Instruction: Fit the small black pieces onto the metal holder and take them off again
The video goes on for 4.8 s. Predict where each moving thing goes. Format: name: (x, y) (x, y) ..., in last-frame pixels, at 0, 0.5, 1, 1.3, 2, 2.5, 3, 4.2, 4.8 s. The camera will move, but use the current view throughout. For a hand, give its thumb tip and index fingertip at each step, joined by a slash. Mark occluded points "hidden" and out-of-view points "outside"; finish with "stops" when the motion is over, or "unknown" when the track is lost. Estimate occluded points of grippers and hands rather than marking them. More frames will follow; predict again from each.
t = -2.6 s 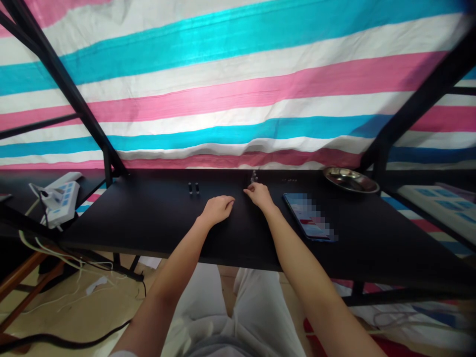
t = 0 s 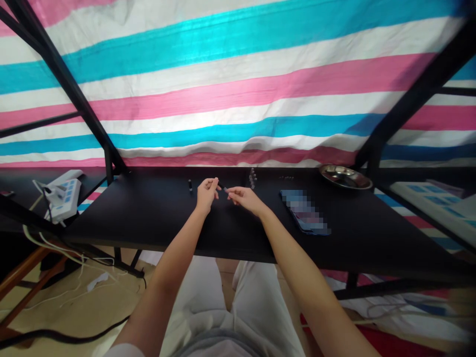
small black sleeve: (190, 183) (190, 183) (190, 183) (190, 183) hidden hidden (227, 187) (219, 189) (210, 186)
small metal bolt: (190, 189) (190, 189) (190, 189) (190, 189) hidden hidden (232, 187) stops
small black sleeve: (219, 185) (210, 182) (236, 191) hidden hidden hidden hidden hidden hidden
small metal bolt: (227, 190) (239, 191) (254, 188) hidden hidden hidden hidden hidden hidden
left hand: (218, 178)/(218, 183) (217, 180)/(215, 181) (242, 194)/(240, 192) (245, 191)/(243, 191) (208, 175)/(202, 161) (198, 182)/(195, 185) (232, 186)/(232, 184) (222, 182)/(222, 191) (217, 182)/(215, 186)
right hand: (229, 194)/(226, 192) (238, 201)/(237, 200) (251, 190)/(252, 191) (252, 191)/(252, 191) (254, 182)/(260, 182) (256, 180)/(258, 183) (235, 185)/(231, 185) (232, 193)/(226, 186) (237, 195)/(234, 193)

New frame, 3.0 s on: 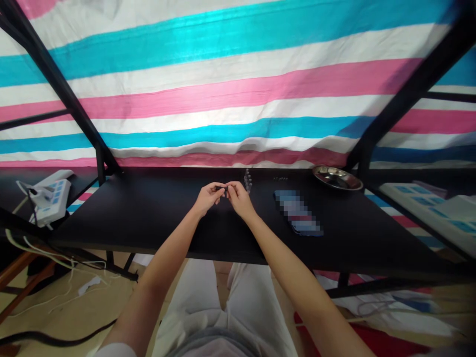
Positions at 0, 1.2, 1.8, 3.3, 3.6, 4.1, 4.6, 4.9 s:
small black sleeve: (222, 188) (214, 190) (205, 187) hidden hidden (233, 192) (233, 190) (237, 193)
small metal bolt: (227, 188) (225, 189) (226, 192) hidden hidden (242, 192) (240, 194) hidden
left hand: (227, 187)/(227, 185) (216, 183)/(216, 192) (212, 183)/(210, 187) (238, 199)/(242, 187) (237, 198)/(240, 194) (233, 192)/(234, 190) (234, 191)/(235, 187) (238, 195)/(241, 191)
right hand: (230, 186)/(226, 186) (227, 194)/(221, 187) (232, 196)/(229, 194) (248, 198)/(250, 198) (248, 198)/(249, 198) (244, 198)/(243, 199) stops

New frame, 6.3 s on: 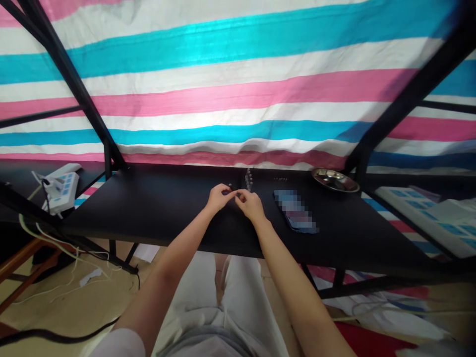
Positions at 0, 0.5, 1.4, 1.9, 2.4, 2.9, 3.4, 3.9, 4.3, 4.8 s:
small black sleeve: (229, 187) (183, 180) stops
small black sleeve: hidden hidden hidden hidden (220, 190) (221, 190) (227, 192) (228, 195) (228, 192) (209, 185)
small metal bolt: hidden hidden hidden hidden (249, 192) (234, 191) (236, 194) hidden hidden hidden
left hand: (234, 191)/(231, 192) (187, 184)/(185, 186) (221, 196)/(222, 182) (235, 191)/(240, 187) (224, 191)/(223, 189) (225, 190)/(224, 189) (229, 194)/(232, 190) (230, 196)/(230, 193) (202, 177)/(205, 176) (164, 187)/(166, 184)
right hand: (236, 196)/(235, 194) (238, 194)/(235, 192) (256, 188)/(255, 184) (249, 192)/(250, 191) (248, 192)/(248, 193) (237, 195)/(238, 197) (237, 196)/(238, 197) (231, 197)/(232, 197) (226, 196)/(231, 200) (206, 191)/(211, 193)

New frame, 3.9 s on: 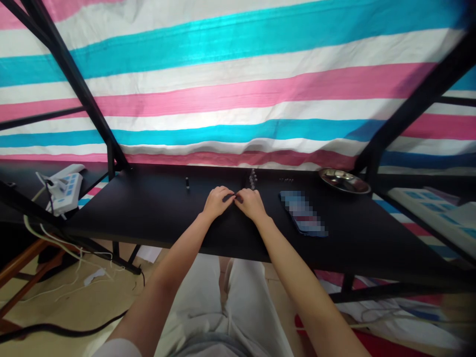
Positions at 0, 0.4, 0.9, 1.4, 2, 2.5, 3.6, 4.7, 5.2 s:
small black sleeve: (233, 196) (233, 193) (212, 185) (200, 183) (195, 183) stops
left hand: (234, 197)/(235, 195) (206, 178)/(209, 177) (167, 188)/(169, 185) stops
right hand: (236, 198)/(237, 199) (231, 197)/(235, 201) (210, 192)/(215, 194) (200, 190)/(201, 190) (194, 190)/(196, 190) (194, 190)/(196, 189) (255, 191)/(258, 188) (252, 187)/(253, 188) (247, 189)/(246, 189)

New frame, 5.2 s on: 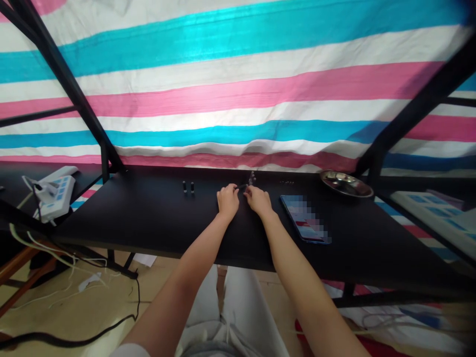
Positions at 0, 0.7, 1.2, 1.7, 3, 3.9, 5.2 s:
small black sleeve: (240, 187) (240, 188) (239, 189) (240, 192) (199, 186) stops
small metal bolt: (247, 188) (245, 191) hidden hidden (198, 193) stops
small metal bolt: hidden hidden hidden hidden hidden (254, 188) (244, 188)
left hand: (236, 190)/(237, 188) (239, 188)/(241, 185) (241, 189)/(242, 185) (241, 192)/(241, 191) (170, 187)/(177, 188) (243, 203)/(244, 184) (238, 188)/(238, 186)
right hand: (246, 193)/(245, 193) (246, 193)/(242, 193) (243, 192)/(239, 193) (241, 196)/(240, 197) (197, 192)/(200, 193) (255, 190)/(256, 186) (244, 190)/(244, 191)

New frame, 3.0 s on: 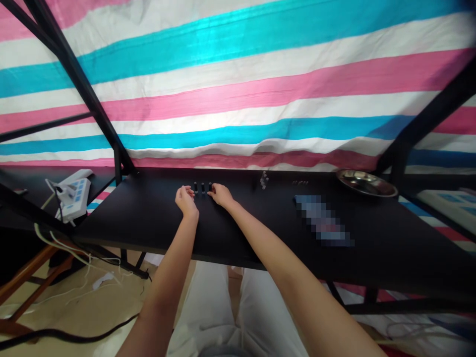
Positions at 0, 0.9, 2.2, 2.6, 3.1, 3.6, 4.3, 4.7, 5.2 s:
small black sleeve: hidden hidden (252, 185) (251, 183) (251, 184) (249, 187) (219, 187) stops
small metal bolt: hidden (267, 187) (256, 187) (257, 186) (254, 187) (238, 190) (218, 192) stops
left hand: (183, 187)/(189, 188) (257, 203)/(257, 183) (251, 187)/(251, 185) (248, 185)/(248, 183) (250, 186)/(253, 180) (250, 190)/(248, 187) (192, 185)/(198, 187) (195, 184)/(201, 188) (254, 208)/(255, 191)
right hand: (208, 193)/(211, 193) (268, 189)/(269, 186) (257, 190)/(256, 190) (256, 189)/(256, 190) (254, 190)/(254, 190) (250, 192)/(250, 192) (218, 192)/(219, 193) (216, 193)/(219, 192) (257, 191)/(256, 190)

